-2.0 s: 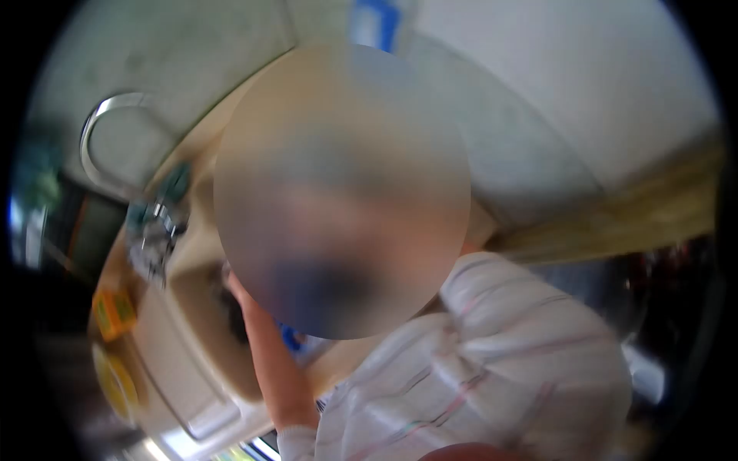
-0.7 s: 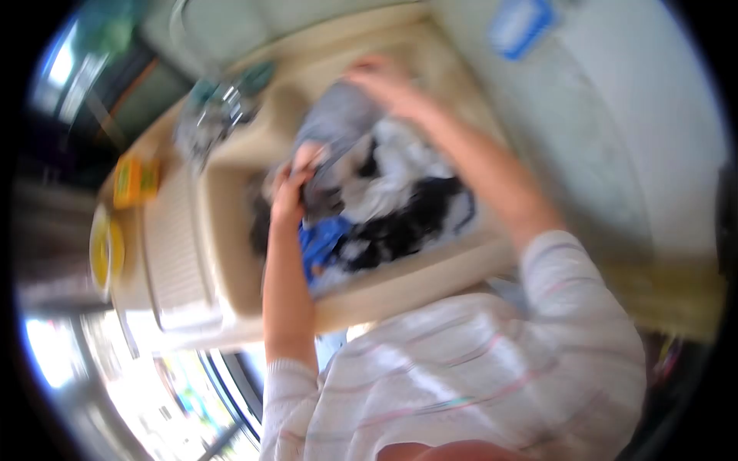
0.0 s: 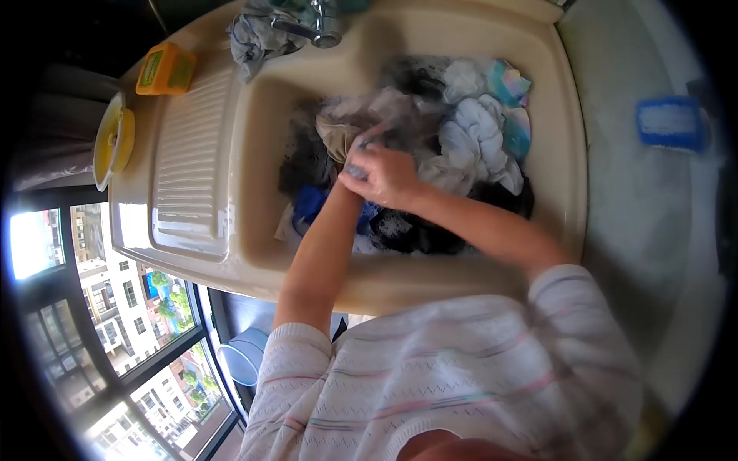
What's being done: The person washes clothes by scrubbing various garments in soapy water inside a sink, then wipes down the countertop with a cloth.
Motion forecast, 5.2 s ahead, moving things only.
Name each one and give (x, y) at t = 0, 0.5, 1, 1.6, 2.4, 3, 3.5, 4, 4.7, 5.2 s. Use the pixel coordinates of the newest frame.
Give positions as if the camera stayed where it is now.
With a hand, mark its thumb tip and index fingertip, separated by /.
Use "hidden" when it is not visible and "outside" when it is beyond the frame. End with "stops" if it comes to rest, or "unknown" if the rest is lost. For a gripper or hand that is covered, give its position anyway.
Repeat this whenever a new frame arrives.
gray garment with pink trim: (386, 133) (394, 116) (381, 119) (407, 102) (385, 108) stops
dark gray tank top: (303, 156) (303, 156) (303, 156) (288, 164) (325, 133) (335, 135) (342, 136) (339, 138) (334, 140) (330, 133)
left hand: (366, 121)/(383, 122) (377, 122)/(388, 128) (375, 123)/(381, 121) (330, 119)/(315, 107) (361, 166)/(360, 158) (297, 118)/(299, 118) (313, 129)/(316, 131) (298, 132)/(296, 128) (299, 132)/(311, 129) (296, 126)/(281, 120)
right hand: (357, 158)/(367, 145) (404, 109)/(412, 110) (381, 131)/(390, 125) (405, 126)/(404, 103) (350, 114)/(353, 111) (333, 104)/(332, 92) (328, 115)/(332, 114) (362, 100)/(369, 97) (315, 116)/(335, 120) (336, 122)/(339, 104)

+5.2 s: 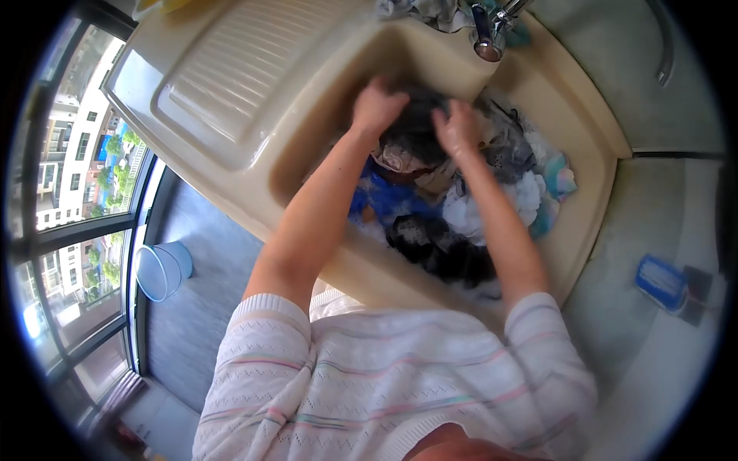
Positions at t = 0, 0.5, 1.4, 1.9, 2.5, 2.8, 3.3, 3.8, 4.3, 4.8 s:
dark gray tank top: (417, 122) (395, 124) (435, 146) (425, 126) (413, 128) (422, 115) (424, 129) (432, 131) (428, 130) (435, 129)
bright blue garment: (386, 198) (386, 198) (386, 198) (386, 198) (386, 198) (386, 198) (386, 198) (395, 211) (400, 220) (413, 230)
left hand: (407, 98)/(389, 82) (384, 109)/(398, 104) (444, 130)/(444, 131) (388, 89)/(380, 82) (407, 114)/(402, 118) (404, 95)/(396, 87) (388, 76)/(387, 78) (399, 105)/(397, 102) (392, 163)/(393, 139) (411, 116)/(407, 98)
right hand: (431, 118)/(442, 106) (377, 122)/(396, 125) (453, 116)/(457, 120) (381, 127)/(377, 118) (420, 103)/(426, 112) (402, 130)/(406, 113) (354, 192)/(346, 172) (427, 233)/(423, 222) (415, 212)/(415, 200) (420, 188)/(420, 179)

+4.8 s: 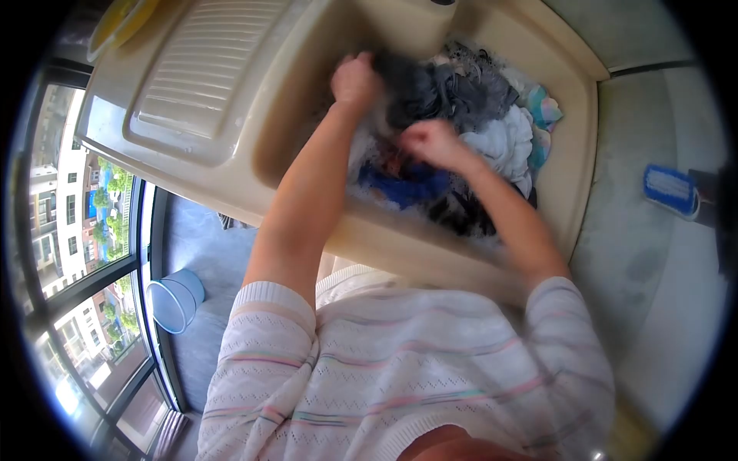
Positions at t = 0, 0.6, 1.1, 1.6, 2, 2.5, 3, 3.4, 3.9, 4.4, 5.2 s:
dark gray tank top: (406, 85) (399, 79) (392, 85) (451, 85) (445, 60) (453, 33) (408, 125) (411, 124) (429, 120) (452, 129) (518, 74)
left hand: (378, 78)/(371, 63) (383, 94)/(376, 74) (391, 59)/(399, 62) (411, 97)/(391, 63) (339, 4)/outside outside (333, 100)/(337, 100) (375, 180)/(383, 170) (373, 152)/(373, 134) (379, 181)/(384, 165) outside
right hand: (404, 144)/(402, 136) (420, 89)/(420, 66) (378, 88)/(381, 83) (480, 63)/(480, 54) (523, 79)/(521, 59) (599, 61)/(585, 45) (452, 211)/(436, 203) (443, 57)/(455, 58) (495, 34)/(491, 31) (555, 31)/(551, 38) outside

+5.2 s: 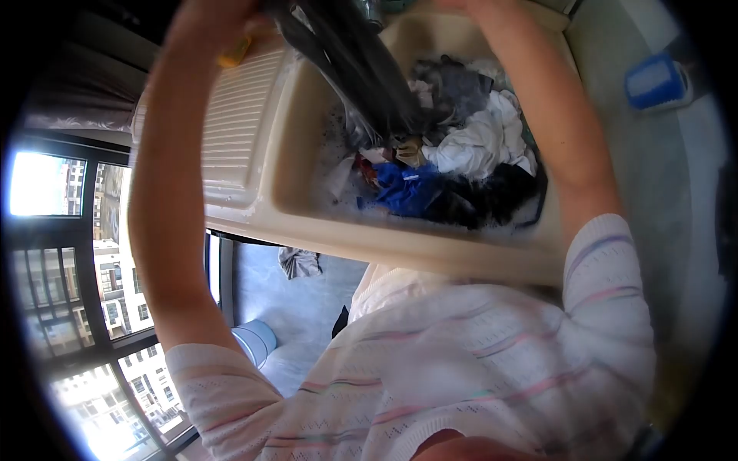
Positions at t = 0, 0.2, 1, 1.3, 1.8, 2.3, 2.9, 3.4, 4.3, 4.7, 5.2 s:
dark gray tank top: (360, 69) (364, 87) (369, 114) (375, 113) (371, 119) (359, 117) (361, 98) (369, 117) (359, 125) (360, 127) (363, 119)

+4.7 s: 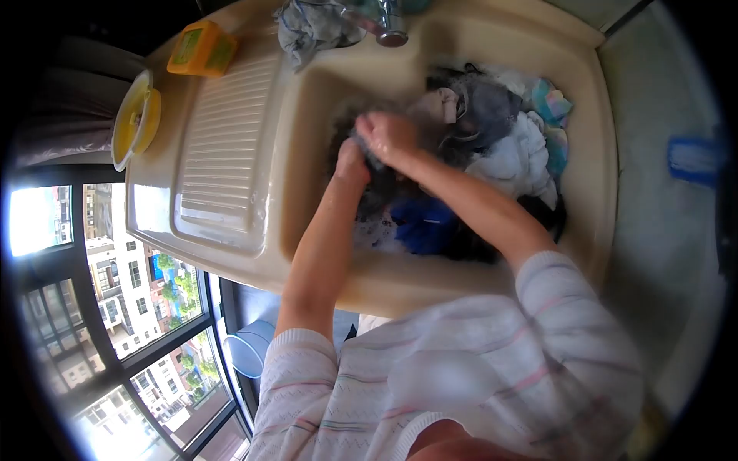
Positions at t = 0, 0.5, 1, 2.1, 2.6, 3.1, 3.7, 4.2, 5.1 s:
dark gray tank top: (375, 156) (376, 140) (379, 155) (386, 143) (382, 136) (379, 138) (372, 146) (379, 132) (368, 146)
left hand: (363, 129)/(375, 130) (371, 143)/(368, 142) (372, 126)/(384, 126) (379, 132)/(382, 129) (381, 172)/(373, 150) (352, 136)/(361, 128) (362, 122)/(374, 123) (380, 151)/(364, 135) (361, 143)/(364, 119)
right hand: (362, 121)/(371, 131) (404, 133)/(409, 128) (360, 120)/(368, 122) (413, 125)/(412, 112) (414, 130)/(413, 113) (359, 156)/(365, 145) (380, 150)/(377, 138) (415, 130)/(413, 123) (392, 151)/(381, 127)

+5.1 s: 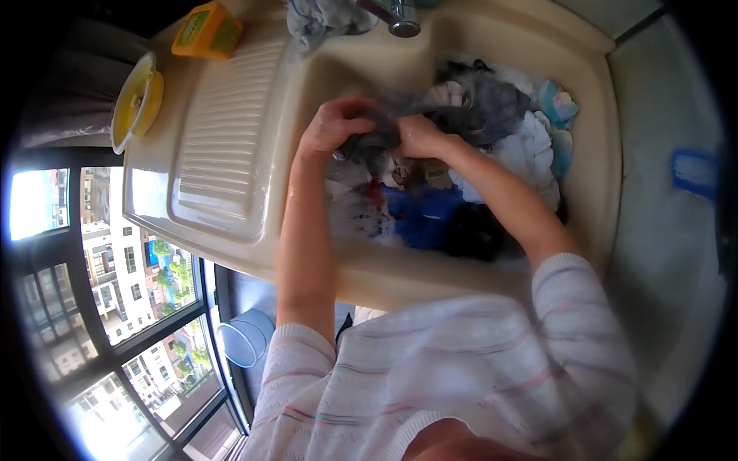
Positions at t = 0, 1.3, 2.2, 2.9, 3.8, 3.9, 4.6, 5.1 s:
dark gray tank top: (375, 136) (373, 132) (380, 133) (413, 104) (403, 122) (406, 124) (385, 127) (396, 130)
left hand: (368, 132)/(372, 109) (363, 113)/(368, 112) (360, 118)/(372, 113) (428, 132)/(418, 115) (405, 131)/(406, 108) (393, 136)/(387, 118) (371, 109)/(380, 110) (380, 120)/(384, 116)
right hand: (398, 143)/(388, 117) (391, 130)/(389, 120) (347, 163)/(347, 150) (411, 82)/(412, 56) (411, 138)/(395, 94) (417, 119)/(410, 91) (377, 125)/(388, 113) (414, 133)/(414, 120)

